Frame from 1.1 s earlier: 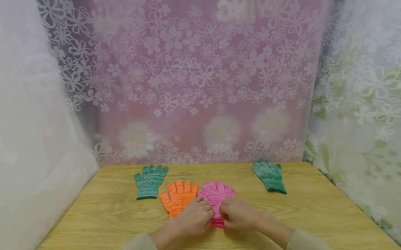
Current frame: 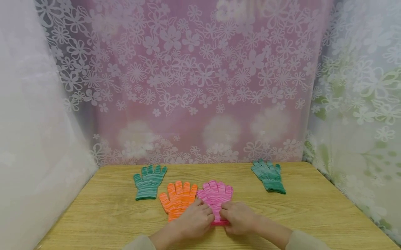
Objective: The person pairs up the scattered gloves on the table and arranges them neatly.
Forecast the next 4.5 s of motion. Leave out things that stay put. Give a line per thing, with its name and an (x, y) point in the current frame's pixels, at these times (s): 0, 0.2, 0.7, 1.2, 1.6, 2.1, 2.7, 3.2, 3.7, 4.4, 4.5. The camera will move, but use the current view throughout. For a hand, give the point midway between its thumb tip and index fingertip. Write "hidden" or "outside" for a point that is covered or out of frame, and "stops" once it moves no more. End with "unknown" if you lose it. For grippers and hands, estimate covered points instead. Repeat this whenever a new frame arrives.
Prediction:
left hand: (216, 221) (216, 223) (217, 225) (224, 228) (225, 233) stops
right hand: (231, 222) (231, 222) (231, 224) (237, 196) (235, 189) (238, 189) (239, 189) (238, 196) (233, 188) (229, 186) (230, 187)

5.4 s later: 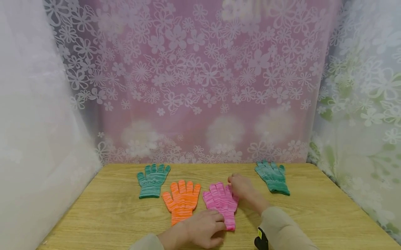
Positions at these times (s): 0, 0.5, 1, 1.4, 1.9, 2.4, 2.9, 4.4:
right hand: (234, 185) (233, 191) (229, 188) (223, 185) stops

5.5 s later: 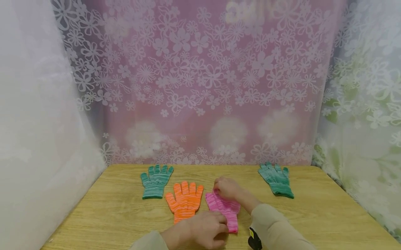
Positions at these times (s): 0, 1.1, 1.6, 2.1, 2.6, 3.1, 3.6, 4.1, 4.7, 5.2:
left hand: (230, 237) (230, 238) (230, 237) (216, 195) (211, 192) (212, 194) (211, 193) (213, 194) (218, 208) (216, 208)
right hand: (219, 189) (222, 190) (223, 195) (234, 205) (236, 218) stops

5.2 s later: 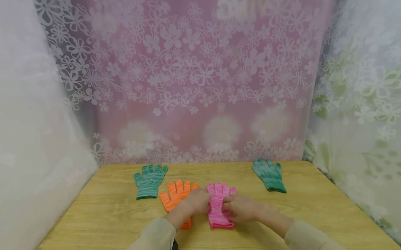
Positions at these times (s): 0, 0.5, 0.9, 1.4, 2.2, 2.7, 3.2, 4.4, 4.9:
left hand: (211, 206) (216, 210) (223, 231) (223, 232) (223, 233) (224, 233) (223, 233) (223, 229) (223, 228)
right hand: (230, 215) (233, 203) (225, 188) (214, 184) (214, 181) (213, 183) (212, 183) (223, 183) (228, 185)

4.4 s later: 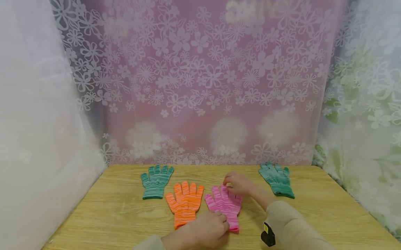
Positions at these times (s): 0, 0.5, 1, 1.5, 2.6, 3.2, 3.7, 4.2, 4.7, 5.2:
right hand: (229, 186) (234, 188) (235, 187) (234, 188) (232, 187) (234, 189) (239, 188) (243, 191) stops

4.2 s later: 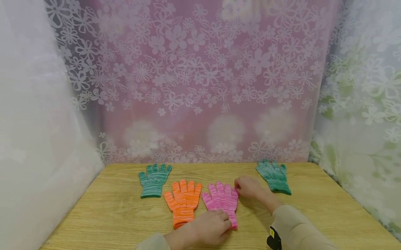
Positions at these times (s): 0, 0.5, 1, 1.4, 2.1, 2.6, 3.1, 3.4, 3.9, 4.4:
right hand: (241, 189) (239, 188) (240, 188) (240, 191) (224, 184) (223, 183) (224, 183) (226, 181) (225, 186) (217, 186)

